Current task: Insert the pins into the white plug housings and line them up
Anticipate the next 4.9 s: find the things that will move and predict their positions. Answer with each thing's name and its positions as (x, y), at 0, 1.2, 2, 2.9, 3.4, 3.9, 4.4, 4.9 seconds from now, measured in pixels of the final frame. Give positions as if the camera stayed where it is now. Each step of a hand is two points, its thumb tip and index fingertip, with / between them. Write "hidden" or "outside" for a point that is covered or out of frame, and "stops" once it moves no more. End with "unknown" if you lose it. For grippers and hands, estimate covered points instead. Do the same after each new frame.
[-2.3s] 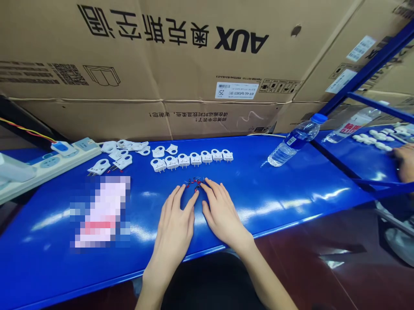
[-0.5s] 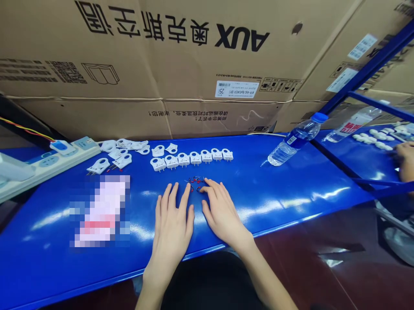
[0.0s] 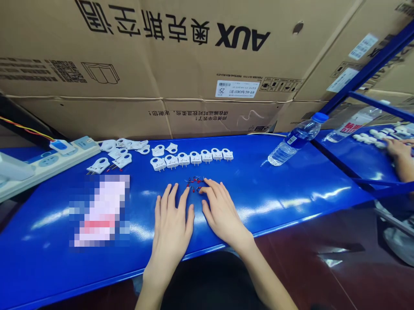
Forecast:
right hand: (206, 200)/(199, 193) (205, 200)/(198, 195) (206, 201)/(196, 188) (204, 200)/(198, 182) (205, 200)/(200, 182) (204, 201)/(199, 183) (205, 200)/(200, 182) (206, 200)/(203, 179)

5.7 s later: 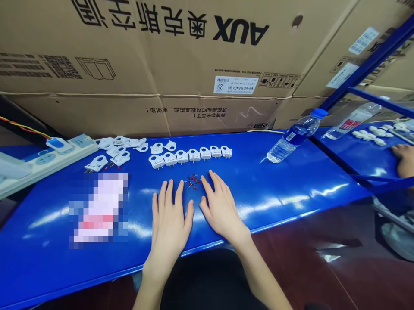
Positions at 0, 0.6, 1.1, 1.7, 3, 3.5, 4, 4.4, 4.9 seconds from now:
left hand: (191, 200)/(183, 182) (190, 201)/(183, 182) (191, 200)/(184, 183) (191, 201)/(185, 184) (191, 201)/(184, 183) (191, 201)/(186, 183) (191, 201)/(185, 188) (191, 202)/(190, 191) (192, 202)/(191, 188)
right hand: (204, 196)/(202, 176) (204, 197)/(202, 177) (204, 197)/(201, 179) (204, 197)/(201, 179) (204, 197)/(203, 178) (204, 198)/(198, 176) (204, 199)/(195, 188) (205, 199)/(196, 181) (205, 200)/(194, 182)

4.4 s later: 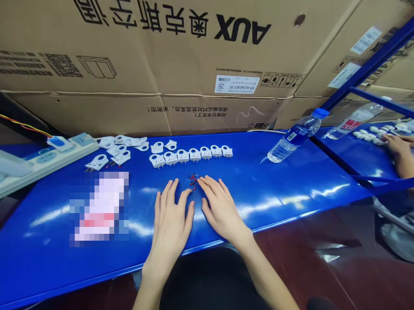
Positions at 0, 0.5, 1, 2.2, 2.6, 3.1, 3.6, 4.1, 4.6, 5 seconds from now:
left hand: (192, 202)/(191, 190) (192, 201)/(192, 187) (192, 201)/(191, 182) (193, 219)/(183, 194) (133, 212)/(151, 181) (139, 212)/(155, 188) (190, 209)/(185, 184) (188, 199)/(185, 186) (194, 178)/(196, 173) (190, 179)/(195, 173)
right hand: (205, 198)/(197, 180) (205, 199)/(195, 182) (205, 199)/(194, 184) (199, 211)/(201, 186) (258, 190)/(234, 167) (241, 188)/(220, 177) (209, 200)/(213, 170) (207, 196)/(209, 172) (230, 159)/(224, 146) (228, 161)/(224, 151)

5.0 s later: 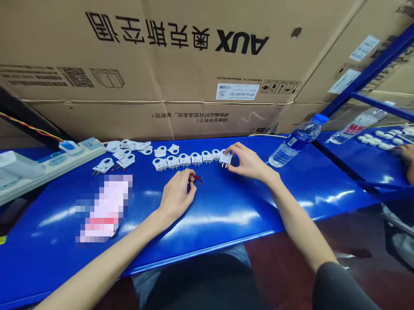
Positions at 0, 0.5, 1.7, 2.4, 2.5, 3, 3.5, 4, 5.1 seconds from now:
white plug housing: (225, 158) (207, 182) (206, 180) (205, 186) (204, 189) (204, 190) (204, 188) (211, 177) (208, 182)
left hand: (191, 183)/(196, 177) (189, 183)/(195, 178) (192, 177)/(195, 177) (192, 178)/(194, 177) (193, 179)/(195, 178) (195, 181)/(198, 182) (191, 181)/(196, 182) (188, 191)/(190, 189) (191, 183)/(190, 186)
right hand: (228, 165)/(225, 156) (213, 188)/(204, 178) (211, 186)/(204, 176) (206, 196)/(205, 183) (206, 198)/(204, 185) (204, 203)/(205, 186) (208, 196)/(204, 184) (213, 184)/(210, 174) (210, 190)/(208, 180)

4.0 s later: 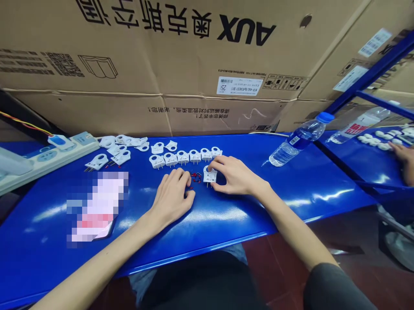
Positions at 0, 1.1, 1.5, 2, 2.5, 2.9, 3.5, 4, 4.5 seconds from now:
white plug housing: (210, 176) (207, 181) (206, 182) (203, 185) (203, 185) (204, 184) (205, 179) (227, 152) (228, 153)
left hand: (186, 189)/(189, 188) (189, 181)/(188, 184) (190, 184)/(192, 186) (196, 181)/(198, 182) (196, 181)/(198, 181) (196, 182)/(200, 181) (192, 180)/(200, 177) (198, 184)/(202, 174) (193, 182)/(198, 177)
right hand: (212, 183)/(209, 172) (209, 189)/(207, 178) (209, 190)/(206, 179) (205, 193)/(201, 181) (203, 193)/(201, 181) (204, 192)/(202, 180) (206, 186)/(204, 175) (230, 157)/(225, 149) (231, 156)/(225, 149)

